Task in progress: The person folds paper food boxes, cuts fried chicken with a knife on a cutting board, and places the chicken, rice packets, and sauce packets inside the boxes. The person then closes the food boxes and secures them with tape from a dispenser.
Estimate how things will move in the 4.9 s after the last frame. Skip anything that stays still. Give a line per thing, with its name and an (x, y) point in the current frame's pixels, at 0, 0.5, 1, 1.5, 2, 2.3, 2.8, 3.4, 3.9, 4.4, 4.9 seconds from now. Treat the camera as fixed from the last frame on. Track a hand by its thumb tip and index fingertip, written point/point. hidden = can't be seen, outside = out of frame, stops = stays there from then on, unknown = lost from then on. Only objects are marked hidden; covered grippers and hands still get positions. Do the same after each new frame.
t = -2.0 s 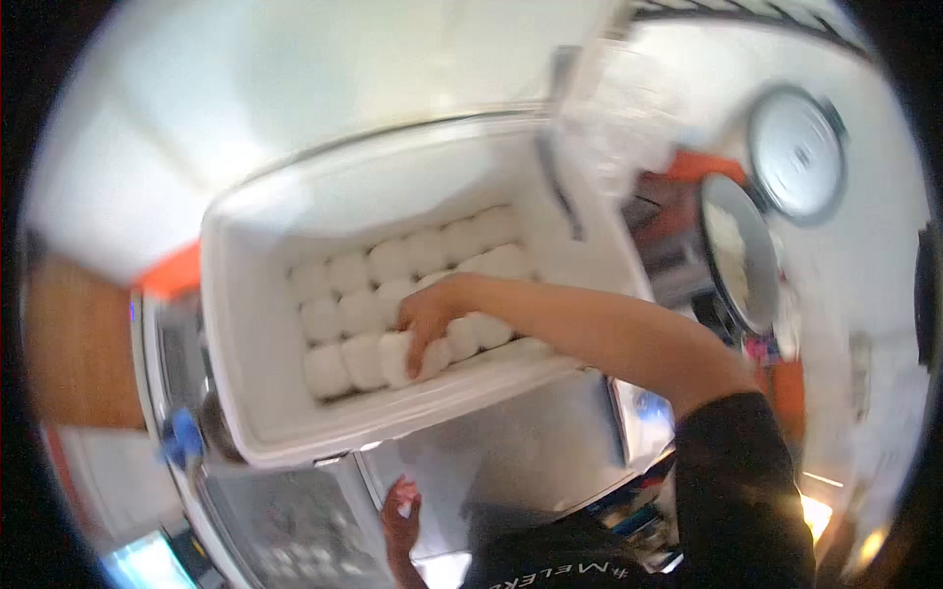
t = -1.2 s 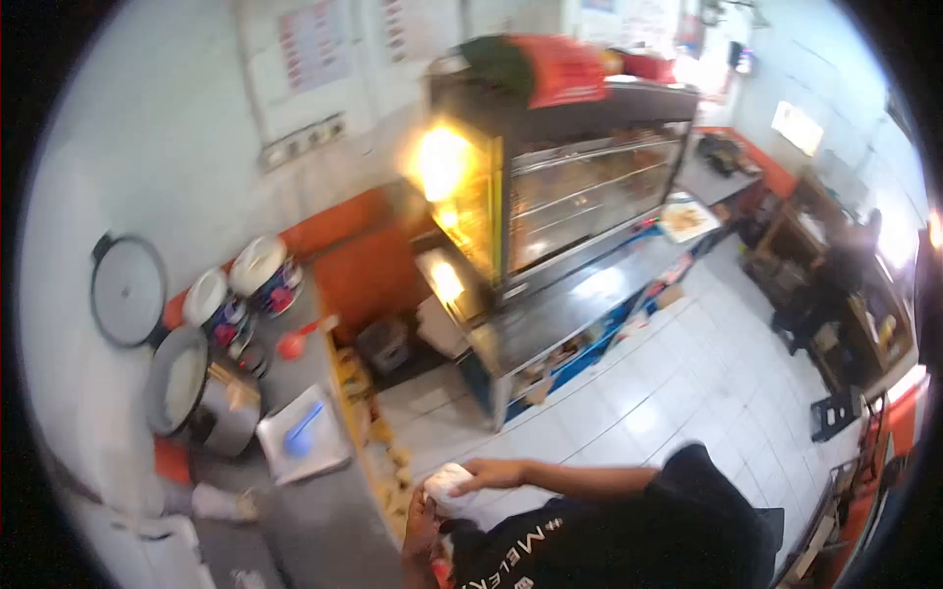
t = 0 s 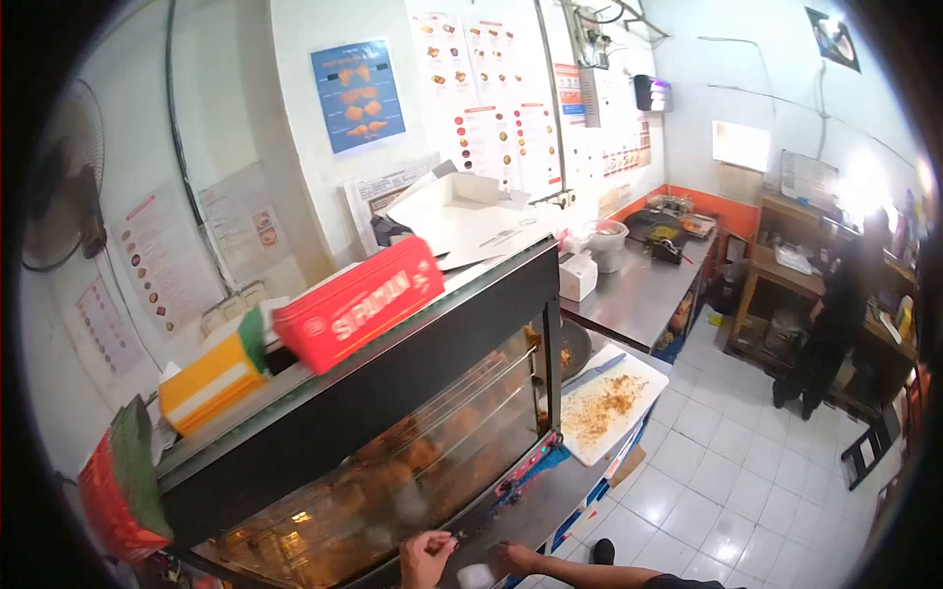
blue and orange paper food box: (464, 214) (463, 215) (472, 215) (420, 170) (649, 311) (637, 357) (682, 317) (683, 347) (599, 384) (619, 433) (629, 536)
blue and orange paper food box: hidden hidden hidden hidden hidden hidden (590, 370) (604, 403) stops
left hand: (453, 542)/(443, 538) (556, 231)/(534, 207) (540, 216)/(533, 207) (495, 161)/(491, 152) (666, 254)/(662, 253) (631, 310)/(633, 308) (692, 331)/(674, 315) (662, 386)/(651, 367) (595, 418)/(591, 426) (640, 472)/(604, 477) (640, 558)/(612, 554)
right hand: (496, 570)/(490, 558) (575, 478)/(564, 477) (608, 446)/(599, 449) (626, 392)/(618, 393) (682, 292)/(664, 301) (680, 338)/(672, 340) (670, 358)/(673, 353) (672, 394)/(669, 389) (660, 392)/(661, 394) (648, 440)/(630, 448) (619, 529)/(606, 530)

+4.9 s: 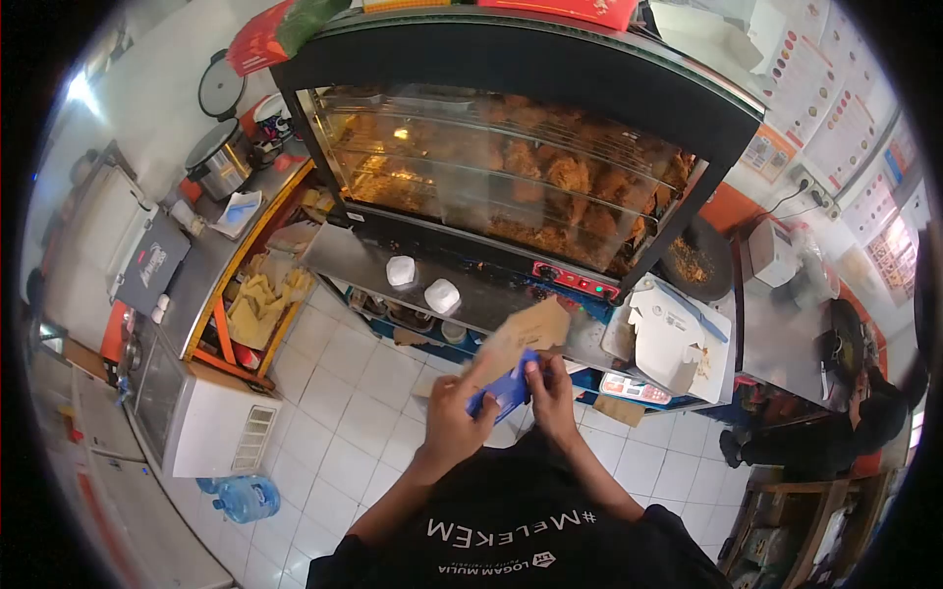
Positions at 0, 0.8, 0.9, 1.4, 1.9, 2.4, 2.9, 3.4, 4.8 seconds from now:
white wrapped rice packet: (442, 296) (442, 296) (442, 296) (442, 296) (445, 293) (449, 291) (475, 280) (458, 275) (458, 275)
blue and orange paper food box: (513, 361) (442, 399) (446, 395) (455, 354) (513, 290) (536, 296) (488, 280) (470, 276) (470, 276)
blue and orange paper food box: (666, 336) (666, 336) (666, 336) (666, 336) (666, 336) (666, 336) (666, 336) (664, 344) (603, 318)
left hand: (492, 397)/(488, 356) (392, 407)/(410, 391) (400, 383)/(423, 377) (444, 325)/(456, 330) (541, 334)/(543, 331) (458, 303)/(456, 270) (480, 291)/(471, 268) (524, 317)/(527, 293) (568, 301)/(571, 294)
right hand: (527, 369)/(523, 359) (503, 371)/(499, 361) (492, 369)/(491, 361) (476, 380)/(473, 346) (549, 337)/(568, 288) (547, 337)/(566, 331) (510, 320)/(526, 318) (685, 385)/(687, 394) (651, 337)/(659, 311)

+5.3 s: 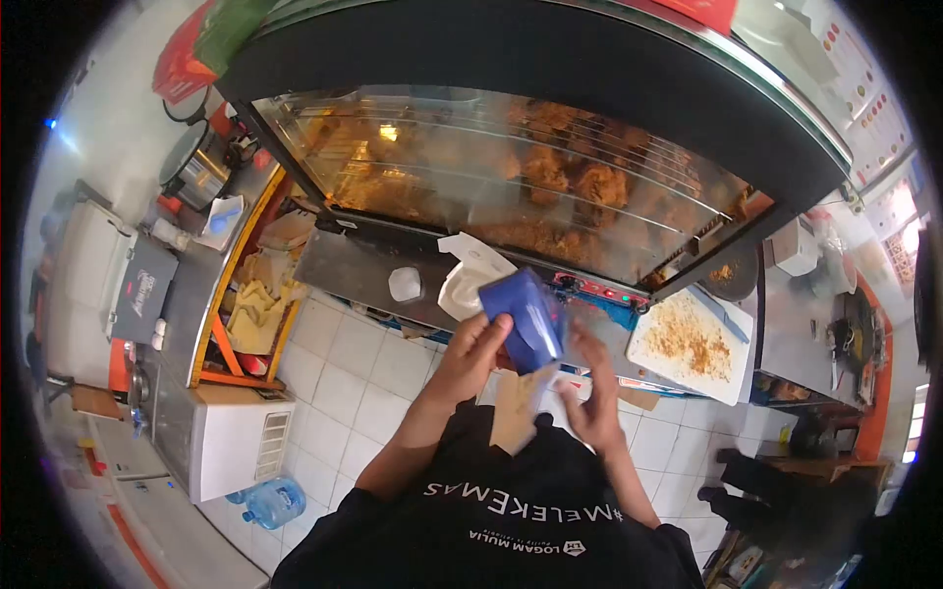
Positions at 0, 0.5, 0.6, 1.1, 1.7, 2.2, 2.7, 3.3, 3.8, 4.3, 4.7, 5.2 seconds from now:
white wrapped rice packet: (405, 284) (405, 284) (407, 281) (415, 267) (564, 344) (564, 331) (564, 320) stops
blue and orange paper food box: (523, 336) (429, 283) (440, 273) (609, 349) (592, 316) (583, 316) stops
sliding glass warmer door: (597, 188) (597, 188) (597, 188) (597, 188) (597, 188) (597, 188) (597, 188) (597, 188) (597, 188) (597, 188) (583, 205) (434, 165)
left hand: (506, 317)/(523, 321) (458, 320)/(467, 313) (466, 348)/(473, 340) (426, 295)/(432, 276) (578, 358)/(589, 330) (598, 336)/(602, 305) (711, 329)/(710, 309) (731, 361)/(743, 350) (676, 403)/(694, 389) (644, 404)/(650, 400) (545, 382)/(550, 373) (509, 367)/(516, 349)
right hand: (559, 372)/(569, 338) (460, 341)/(479, 308) (465, 356)/(518, 307) (589, 399)/(614, 399) (595, 356)/(612, 361) (673, 264)/(665, 266) (755, 268)/(743, 252) (718, 349)/(734, 318) (697, 347)/(705, 289) (741, 340)/(744, 300) (656, 230)/(689, 212) (693, 179)/(714, 168)

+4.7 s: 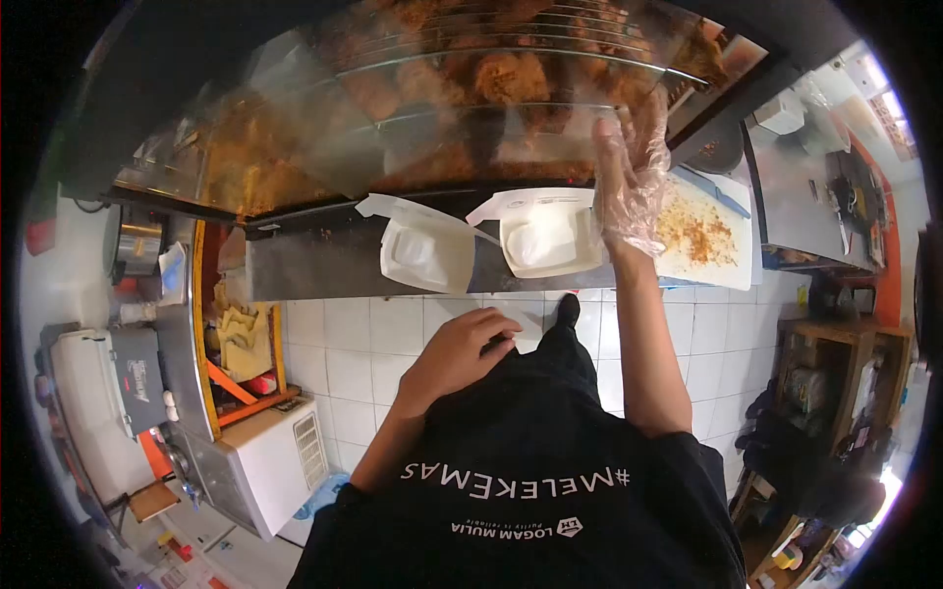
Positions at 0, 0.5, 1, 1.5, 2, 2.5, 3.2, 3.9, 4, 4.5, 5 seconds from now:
blue kitchen knife: (710, 190) (710, 190) (710, 190) (710, 190) (710, 190) (710, 190) (710, 190) (710, 190) (710, 190) (710, 185) (727, 232)
sliding glass warmer door: (501, 110) (300, 141) (300, 141) (300, 141) (300, 141) (300, 141) (300, 141) hidden hidden hidden hidden
left hand: (513, 346)/(517, 333) (468, 338)/(469, 314) (440, 334)/(438, 308) (438, 333)/(435, 305) (435, 342)/(429, 314) (446, 341)/(440, 313) (467, 349)/(461, 320) (668, 286)/(655, 254) (672, 273)/(656, 242) (706, 243)/(706, 224) (721, 205)/(712, 209)
right hand: (599, 123)/(644, 84) (636, 37)/(664, 17) (646, 31)/(682, 14) (656, 20)/(671, 0) (655, 19)/outside (639, 16)/outside (684, 226)/(700, 213) (713, 228)/(721, 208) (717, 238)/(721, 215) (740, 209)/(736, 202) (741, 267)/(740, 280)

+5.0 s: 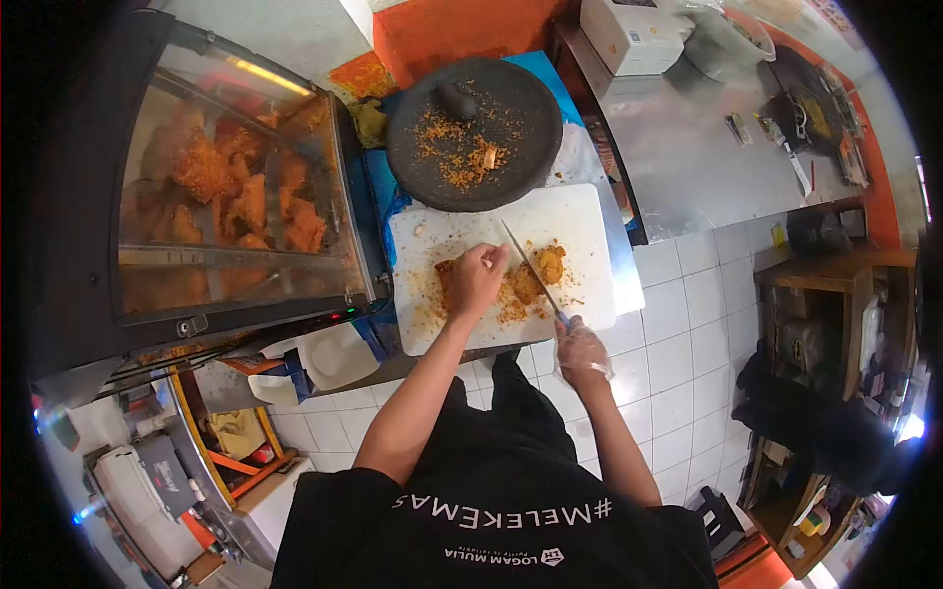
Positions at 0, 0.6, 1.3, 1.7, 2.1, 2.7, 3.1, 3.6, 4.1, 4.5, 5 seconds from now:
blue kitchen knife: (538, 277) (539, 272) (535, 272) (554, 261) (555, 259) (465, 296) (458, 288) (453, 298) (464, 291) (477, 277) (471, 251)
fried chicken cutlet: (448, 283) (448, 283) (448, 283) (448, 283) (448, 283) (460, 290) (468, 290) stops
left hand: (506, 253)/(497, 260) (521, 237)/(513, 243) (518, 238)/(510, 244) (541, 231)/(532, 238) (534, 234)/(523, 242) (442, 298)/(425, 278) (447, 264)/(440, 273) (435, 274)/(432, 282) (451, 266)/(444, 273) (467, 252)/(458, 258) (442, 273)/(438, 273)
right hand: (560, 322)/(573, 331) (557, 315)/(571, 325) (550, 315)/(565, 322) (575, 305)/(591, 313) (579, 303)/(597, 309) (492, 340)/(510, 340) (477, 336)/(491, 329) (476, 342)/(491, 344) (486, 338)/(503, 343) (498, 328)/(512, 329) (507, 274)/(515, 270)

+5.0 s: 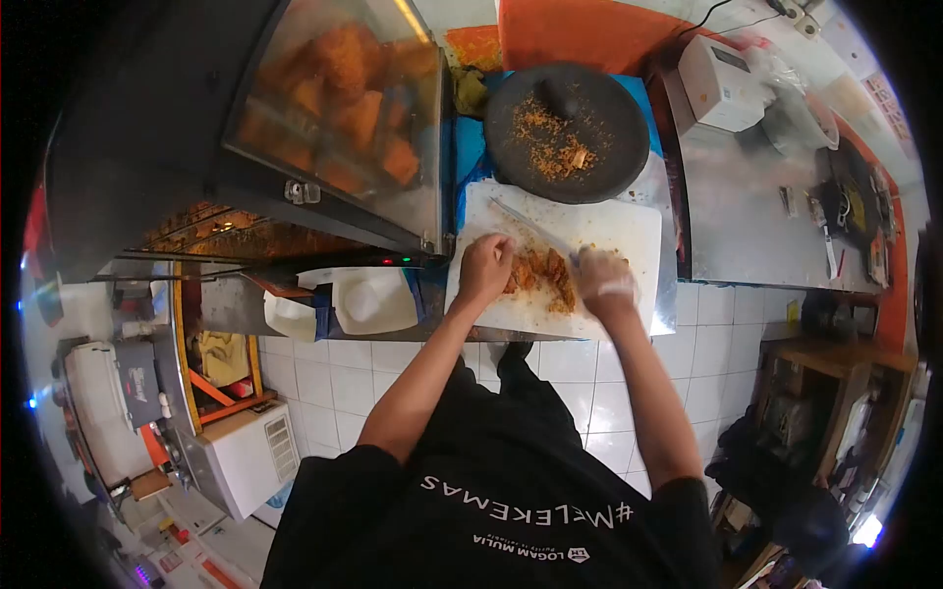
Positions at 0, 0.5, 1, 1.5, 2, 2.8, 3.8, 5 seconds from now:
blue kitchen knife: (545, 236) (540, 215) stops
fried chicken cutlet: (532, 271) (518, 270) (507, 269) (394, 300) (394, 300) (394, 300) (394, 300) hidden
fried chicken cutlet: (578, 280) (578, 280) (578, 280) (578, 280) (578, 280) (585, 282) (320, 315) (327, 310)
left hand: (517, 247)/(511, 247) (417, 361)/(417, 354) (345, 379)/(347, 368) (336, 387)/(336, 375) (400, 376)/(399, 360) (366, 390)/(363, 376) (306, 413)/(304, 401) (310, 414)/(308, 405)
right hand: (575, 266)/(582, 265) (488, 283)/(506, 261) (468, 282)/(474, 273) (426, 313)/(431, 282) (439, 309)/(440, 293) (551, 293)/(580, 255) (289, 334)/(288, 318) (305, 323)/(304, 314)

